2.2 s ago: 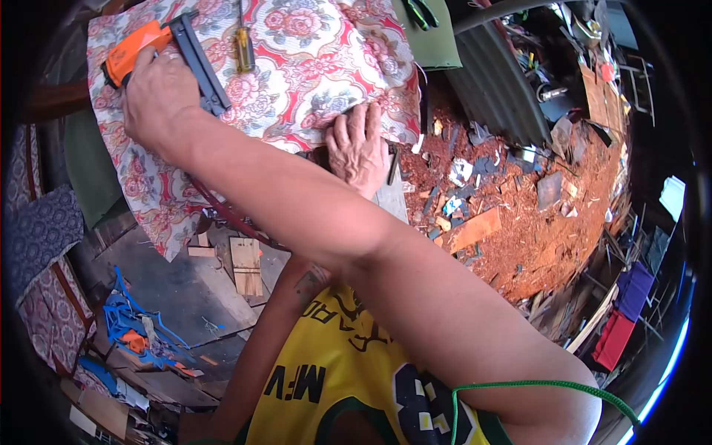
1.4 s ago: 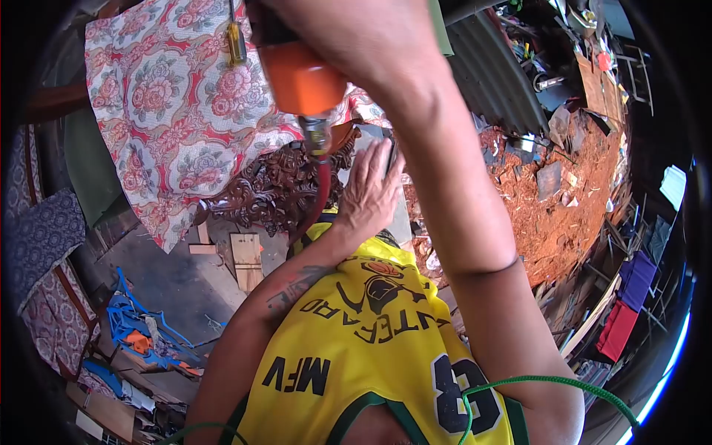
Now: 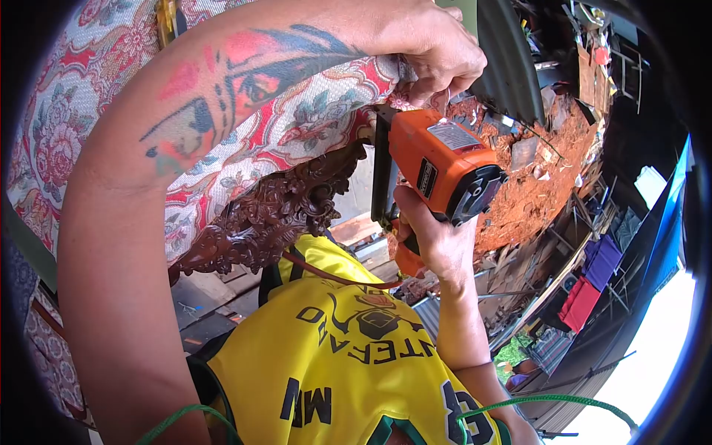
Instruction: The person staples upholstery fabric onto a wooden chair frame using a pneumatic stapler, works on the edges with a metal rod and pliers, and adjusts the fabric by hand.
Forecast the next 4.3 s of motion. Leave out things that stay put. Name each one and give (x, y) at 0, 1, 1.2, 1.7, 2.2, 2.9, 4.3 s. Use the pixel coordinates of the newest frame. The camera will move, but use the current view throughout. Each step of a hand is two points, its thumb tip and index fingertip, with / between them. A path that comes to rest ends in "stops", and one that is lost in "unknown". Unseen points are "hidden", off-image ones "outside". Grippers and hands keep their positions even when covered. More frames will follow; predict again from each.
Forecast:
orange pneumatic stapler: (434, 172) (437, 187) (434, 179) (425, 172) (431, 170) (434, 175) (437, 178)
red air hose: (334, 278) (350, 285) (344, 282) (338, 275) (340, 271) (346, 271) (356, 293)
left hand: (409, 99)/(435, 97) (409, 107)/(430, 112) (402, 108)/(427, 114) (411, 103)/(420, 108) (414, 101)/(423, 105) stops
right hand: (399, 200)/(408, 168) (398, 208)/(405, 193) (394, 205)/(402, 183) (385, 197)/(395, 175) (391, 190)/(398, 171) (393, 197)/(402, 177) (406, 202)/(409, 188)

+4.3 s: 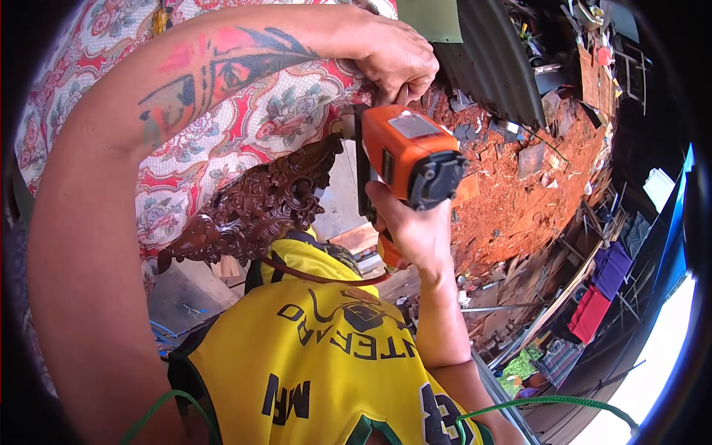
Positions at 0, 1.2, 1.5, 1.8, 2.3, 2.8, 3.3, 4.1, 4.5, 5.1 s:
orange pneumatic stapler: (405, 165) (538, 242) (531, 198) (529, 175) (518, 146) (543, 154) hidden (49, 180) stops
long screwdriver with yellow and black handle: (156, 35) (156, 35) (156, 35) (156, 35) (156, 35) (156, 35) (169, 43) (190, 57) (499, 166) (437, 221)
red air hose: (323, 278) (395, 252) (401, 241) (403, 227) (400, 235) (409, 236) (236, 244) (109, 267) (132, 277) (132, 277)
left hand: (383, 105)/(398, 98) (343, 164)/(335, 128) (346, 157)/(338, 129) (317, 166)/(302, 153) (315, 154)/(310, 123) (394, 223)/(393, 201) (262, 267)/(245, 260) (114, 277)/(85, 280) (289, 179)/(287, 162) (319, 156)/(308, 127)
right hand: (372, 189)/(377, 176) (545, 242)/(535, 252) (529, 195)/(524, 197) (522, 167)/(520, 173) (506, 141)/(509, 142) (538, 164)/(519, 166) unknown

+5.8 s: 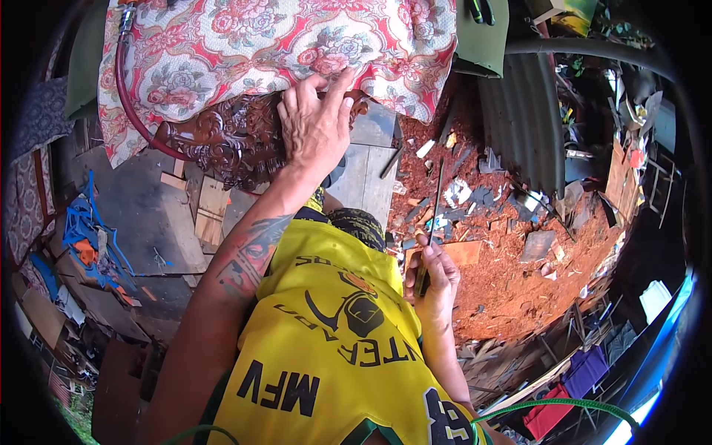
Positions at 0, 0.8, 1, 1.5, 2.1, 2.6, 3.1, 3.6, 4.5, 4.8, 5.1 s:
long screwdriver with yellow and black handle: (431, 231) (441, 216) (445, 213) (413, 188) (399, 175) (404, 176) (401, 177) (410, 188) (411, 200) (424, 208) (422, 210)
left hand: (346, 103)/(351, 73) (362, 62)/(343, 7) (346, 61)/(336, 13) (342, 101)/(343, 77) (339, 93)/(346, 77) (335, 99)/(337, 75) (332, 105)/(339, 79) (328, 108)/(312, 72) (331, 63)/(361, 2) (328, 43)/(357, 4) (327, 52)/(359, 2)
right hand: (430, 248)/(419, 240) (441, 234)/(429, 223) (443, 233)/(431, 223) (409, 214)/(403, 194) (400, 193)/(392, 185) (410, 194)/(397, 184) (406, 196)/(394, 187) (414, 208)/(404, 197) (417, 227)/(406, 215) (428, 232)/(418, 219) (426, 234)/(416, 220)

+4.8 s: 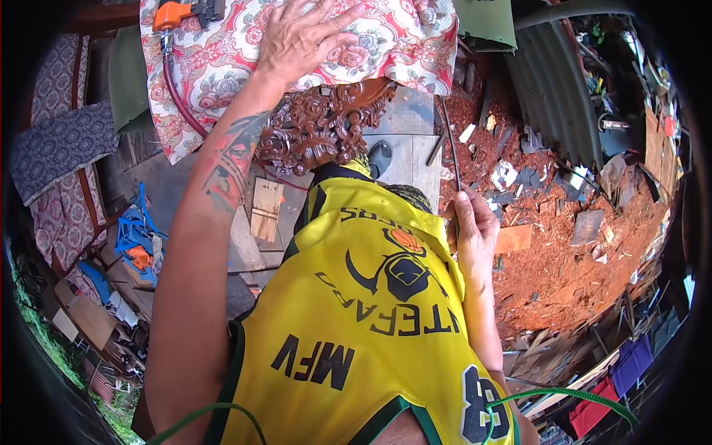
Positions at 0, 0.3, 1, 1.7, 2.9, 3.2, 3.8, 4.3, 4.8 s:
long screwdriver with yellow and black handle: (456, 176) (454, 178) (441, 169) (423, 152) (408, 147) (402, 140) (426, 136) (438, 127) (429, 124)
left hand: (347, 40)/(362, 4) (348, 48)/(362, 2) (361, 83)/(352, 66) (359, 82)/(360, 71) (361, 101)/(360, 72) (362, 102)/(358, 71) (330, 49)/outside (307, 50)/outside (319, 53)/outside
right hand: (460, 194)/(451, 184) (458, 196)/(449, 186) (446, 188)/(437, 180) (427, 170)/(420, 163) (414, 163)/(407, 157) (407, 159)/(400, 153) (431, 159)/(422, 151) (443, 149)/(431, 141) (432, 141)/(423, 136)

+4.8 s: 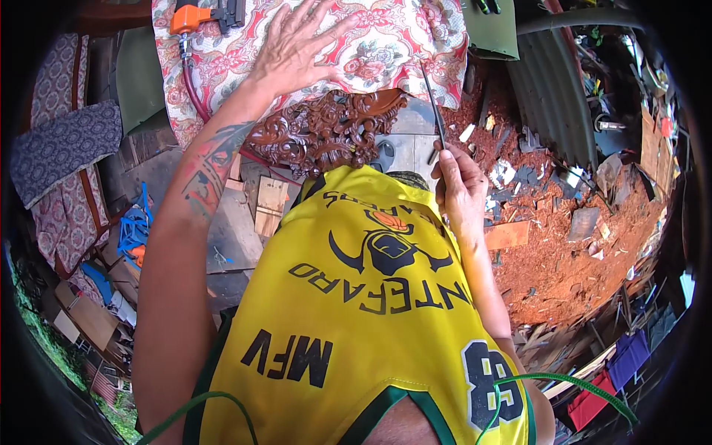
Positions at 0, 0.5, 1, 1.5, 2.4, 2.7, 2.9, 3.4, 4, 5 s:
long screwdriver with yellow and black handle: (441, 136) (460, 142) (447, 121) (464, 166) (454, 175) (451, 177) (451, 178) (449, 179) (453, 170) hidden
left hand: (340, 65)/(353, 10) (328, 80)/(360, 35) (347, 47)/(373, 17) (324, 33)/outside (317, 112)/(316, 100) (320, 124)/(316, 105) (319, 126)/(316, 107) (315, 126)/(314, 112) (280, 129)/(278, 118) unknown
right hand: (444, 152)/(434, 146) (458, 162)/(449, 160) (448, 144)/(439, 145) (461, 185)/(451, 182) (453, 191)/(444, 190) (452, 194)/(443, 194) (451, 197)/(442, 197) (448, 197)/(438, 198) (452, 187)/(443, 188) outside

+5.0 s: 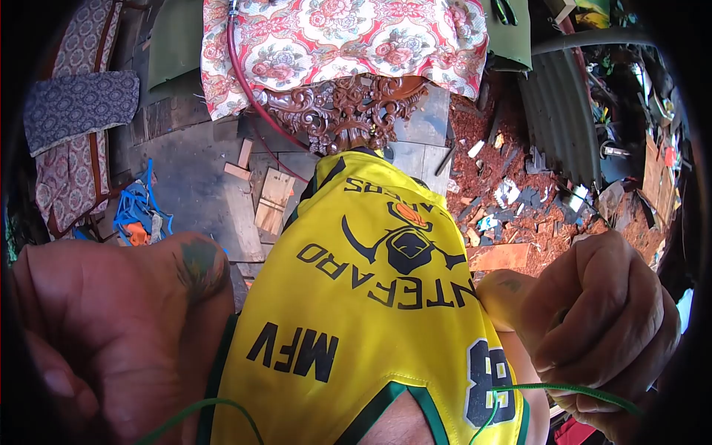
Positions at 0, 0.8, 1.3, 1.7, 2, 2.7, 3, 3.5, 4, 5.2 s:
long screwdriver with yellow and black handle: hidden (530, 209) (504, 211) hidden hidden hidden hidden hidden hidden hidden

